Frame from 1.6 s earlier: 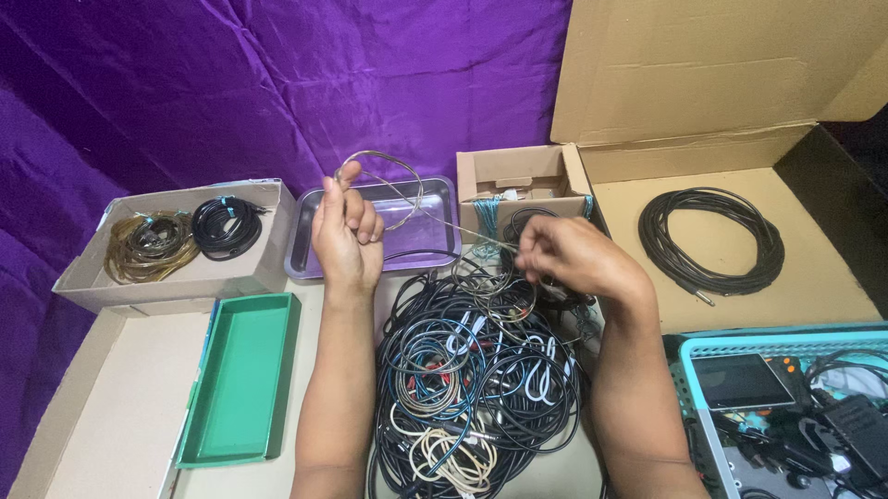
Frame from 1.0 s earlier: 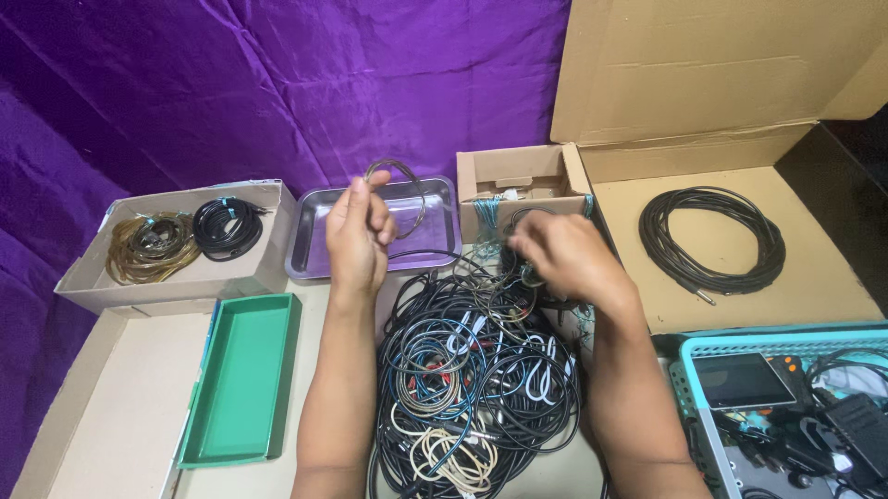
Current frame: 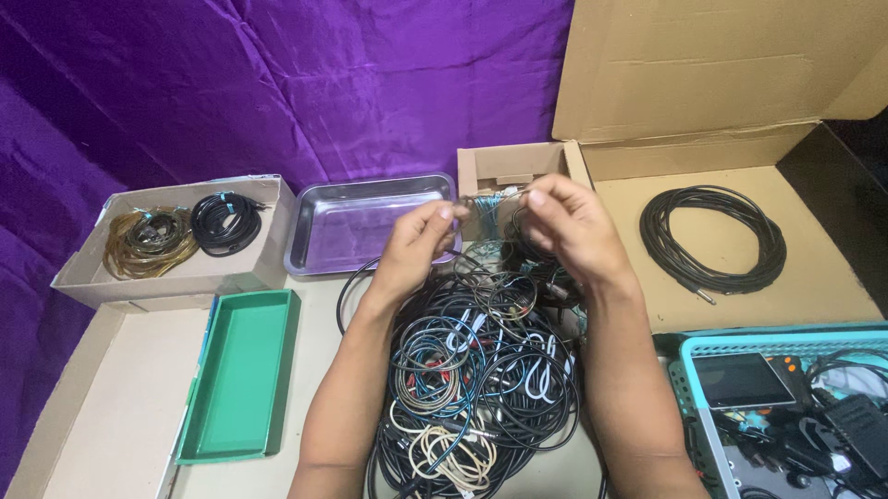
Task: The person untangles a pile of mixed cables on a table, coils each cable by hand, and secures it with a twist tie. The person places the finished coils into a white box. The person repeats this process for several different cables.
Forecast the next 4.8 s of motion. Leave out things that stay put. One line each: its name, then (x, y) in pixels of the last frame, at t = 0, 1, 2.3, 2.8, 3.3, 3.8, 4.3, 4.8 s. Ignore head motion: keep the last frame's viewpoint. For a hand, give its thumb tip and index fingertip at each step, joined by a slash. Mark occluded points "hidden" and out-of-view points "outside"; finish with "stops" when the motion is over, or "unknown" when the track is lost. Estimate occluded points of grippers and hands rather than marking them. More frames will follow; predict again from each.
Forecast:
thin translucent gold-brown cable: (486, 238) (394, 189) (491, 264) (499, 269) (489, 268) (421, 202) (390, 180) (467, 237)
left hand: (448, 211)/(467, 219) (340, 181)/(364, 145) (475, 235)/(489, 258) (471, 244)/(481, 265) (463, 232)/(471, 260) (353, 184)/(385, 174) (336, 184)/(372, 179) (453, 214)/(466, 230)
right hand: (535, 192)/(526, 204) (541, 196)/(550, 192) (511, 215)/(512, 204) (497, 242)/(492, 239) (503, 211)/(495, 217) (503, 219)/(501, 215) (508, 222)/(510, 220) (481, 245)/(484, 240)

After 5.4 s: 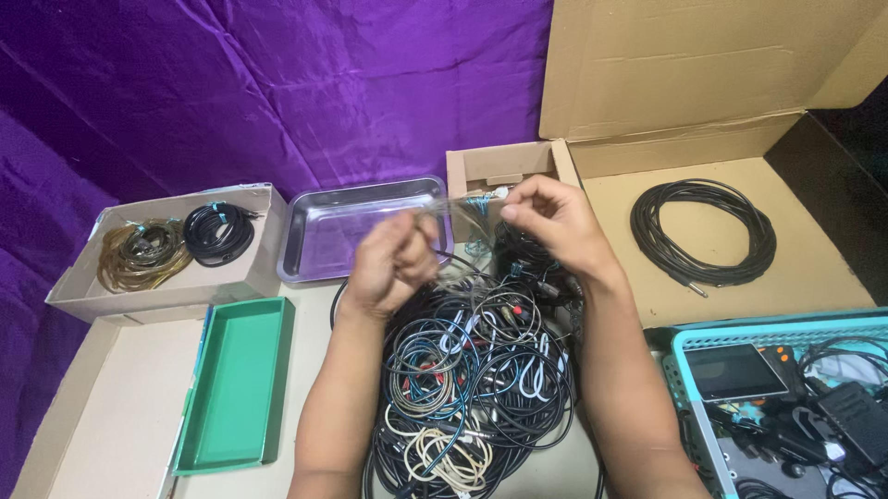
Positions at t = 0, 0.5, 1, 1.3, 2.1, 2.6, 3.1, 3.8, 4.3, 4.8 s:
thin translucent gold-brown cable: (458, 247) (359, 186) (448, 226) (466, 250) (413, 209) (364, 189) (462, 259) (402, 205) (396, 204) (463, 263)
left hand: (401, 208)/(428, 232) (293, 186)/(330, 173) (434, 207)/(458, 213) (444, 222)/(466, 245) (356, 189)/(391, 193) (306, 188)/(343, 186) (456, 225)/(466, 250) (342, 189)/(372, 187) (376, 189)/(398, 206) (461, 226)/(470, 245)
right hand: (505, 214)/(506, 207) (517, 202)/(519, 198) (466, 243)/(472, 240) (478, 219)/(492, 214) (500, 209)/(500, 208) (507, 227)/(509, 222) (479, 232)/(486, 230) (511, 209)/(513, 201) (469, 258)/(472, 251) (467, 241)/(476, 236)

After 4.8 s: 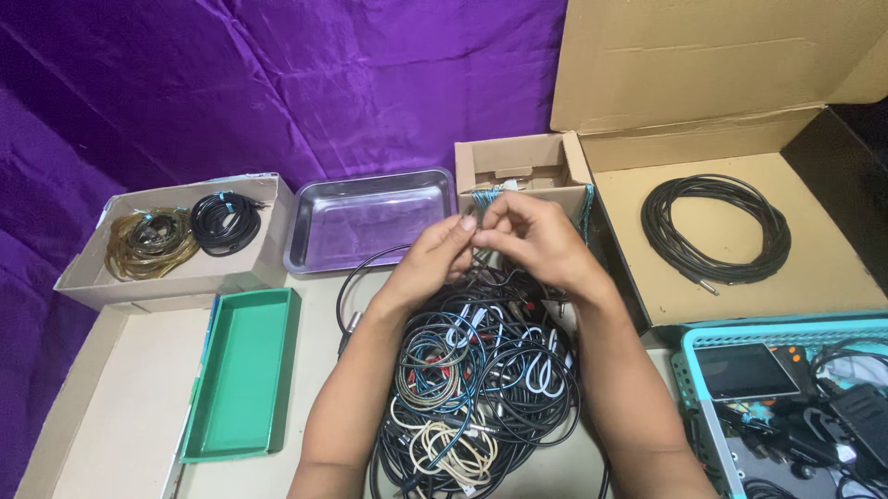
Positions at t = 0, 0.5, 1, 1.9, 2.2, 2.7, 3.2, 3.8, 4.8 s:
thin translucent gold-brown cable: (472, 258) (471, 243) (390, 188) (485, 264) (480, 257) (469, 260) (429, 227) (435, 233) (452, 254)
light blue twist tie: hidden hidden hidden hidden hidden hidden hidden (473, 195) (485, 216)
left hand: (470, 220)/(479, 240) (421, 209)/(434, 227) (335, 180)/(365, 188) (465, 226)/(475, 246) (467, 220)/(477, 225) (458, 216)/(463, 212) (415, 191)/(418, 186) (415, 194)/(423, 191) (443, 215)/(446, 211)
right hand: (477, 236)/(485, 230) (512, 218)/(510, 209) (506, 237)/(508, 236) (477, 226)/(492, 229) (481, 216)/(493, 211) (471, 210)/(476, 207) (512, 186)/(518, 183) (474, 206)/(478, 191) (501, 204)/(500, 201)

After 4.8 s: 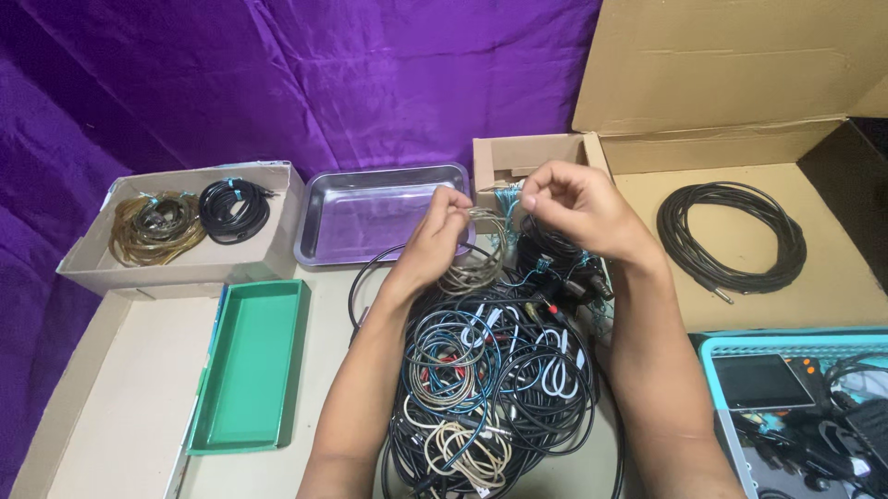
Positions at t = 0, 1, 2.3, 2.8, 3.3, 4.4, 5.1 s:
thin translucent gold-brown cable: (472, 252) (508, 268) (476, 237) (485, 246) (495, 263) (491, 259) (471, 235)
light blue twist tie: (511, 215) (512, 233) (472, 201) (486, 212) (509, 242) (497, 219) (473, 203)
left hand: (464, 213)/(467, 208) (506, 247)/(502, 230) (467, 206)/(457, 194) (482, 222)/(478, 207) (502, 258)/(500, 237) (489, 228)/(495, 214) (467, 207)/(467, 193)
right hand: (528, 203)/(527, 200) (514, 216)/(511, 216) (472, 241)/(479, 211) (509, 241)/(513, 231) (519, 227)/(520, 220) (542, 199)/(540, 185) (480, 232)/(485, 221)

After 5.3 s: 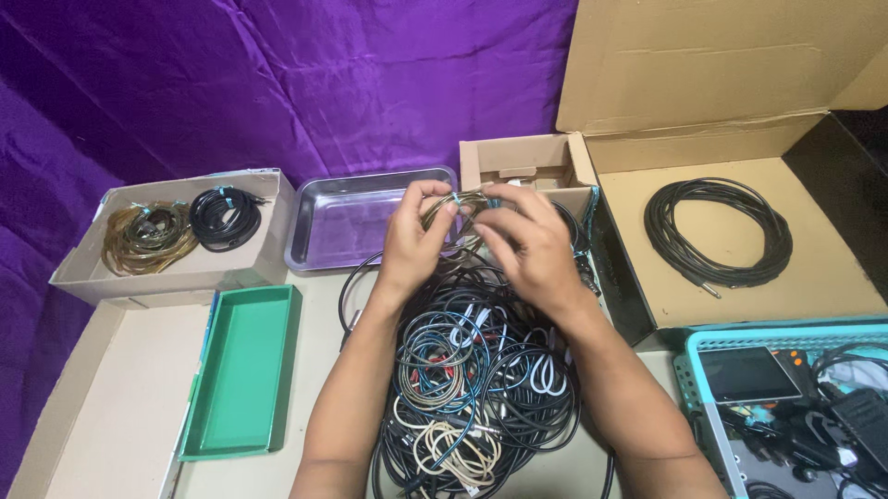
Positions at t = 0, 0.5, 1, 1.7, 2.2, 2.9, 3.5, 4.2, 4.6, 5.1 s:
thin translucent gold-brown cable: (458, 233) (489, 263) (495, 263) (480, 256) (486, 264) (481, 262) (468, 248) (469, 241) (472, 248) (477, 263)
light blue twist tie: (457, 201) (498, 232) (497, 231) (474, 216) (484, 226) (479, 220) (469, 217) (462, 211) (465, 212) (481, 225)
left hand: (453, 203)/(450, 188) (488, 249)/(489, 233) (487, 240)/(490, 226) (467, 219)/(472, 205) (478, 230)/(472, 214) (473, 224)/(477, 207) (459, 220)/(465, 207) (457, 214)/(460, 197) (462, 213)/(467, 197) (478, 229)/(479, 226)
right hand: (480, 230)/(482, 220) (508, 199)/(505, 203) (500, 222)/(494, 231) (511, 215)/(510, 203) (496, 228)/(489, 213) (500, 223)/(495, 205) (466, 231)/(484, 222) (479, 223)/(471, 223) (476, 227)/(474, 231) (490, 219)/(492, 235)

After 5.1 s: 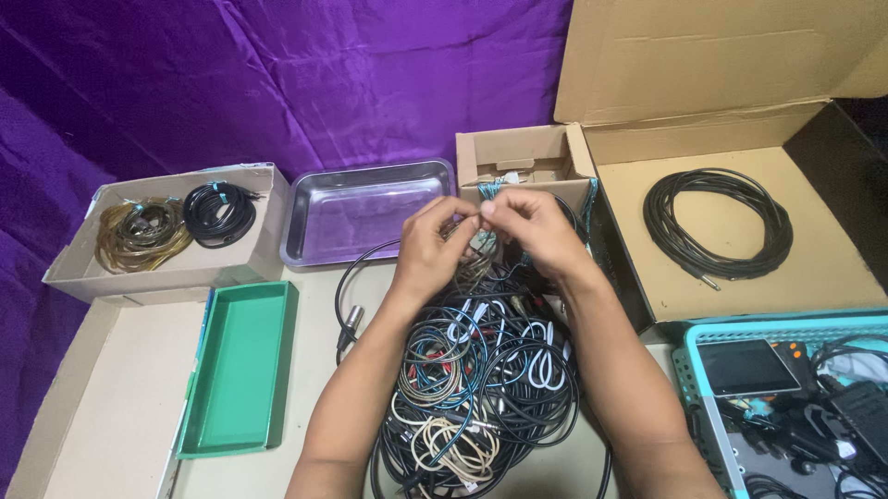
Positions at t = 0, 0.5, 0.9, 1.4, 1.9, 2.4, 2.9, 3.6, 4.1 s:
thin translucent gold-brown cable: (475, 255) (463, 250) (465, 245) (478, 244) (477, 248) (478, 242) (478, 254) (483, 250) (474, 278)
light blue twist tie: (479, 216) (462, 214) (468, 205) (477, 215) (474, 215) (484, 208) (475, 216) (473, 215) (471, 245)
left hand: (475, 219)/(476, 217) (454, 203)/(460, 204) (463, 208)/(467, 207) (472, 217)/(474, 211) (467, 210)/(470, 206) (486, 224)/(476, 204) (457, 212)/(468, 214) (461, 216)/(474, 212) (470, 222)/(475, 215)
right hand: (488, 209)/(489, 226) (495, 197)/(474, 200) (478, 214)/(481, 187) (487, 210)/(486, 200) (485, 210)/(485, 201) (494, 198)/(486, 209) (487, 203)/(489, 212) (485, 222)/(483, 208) (482, 245)/(482, 234)

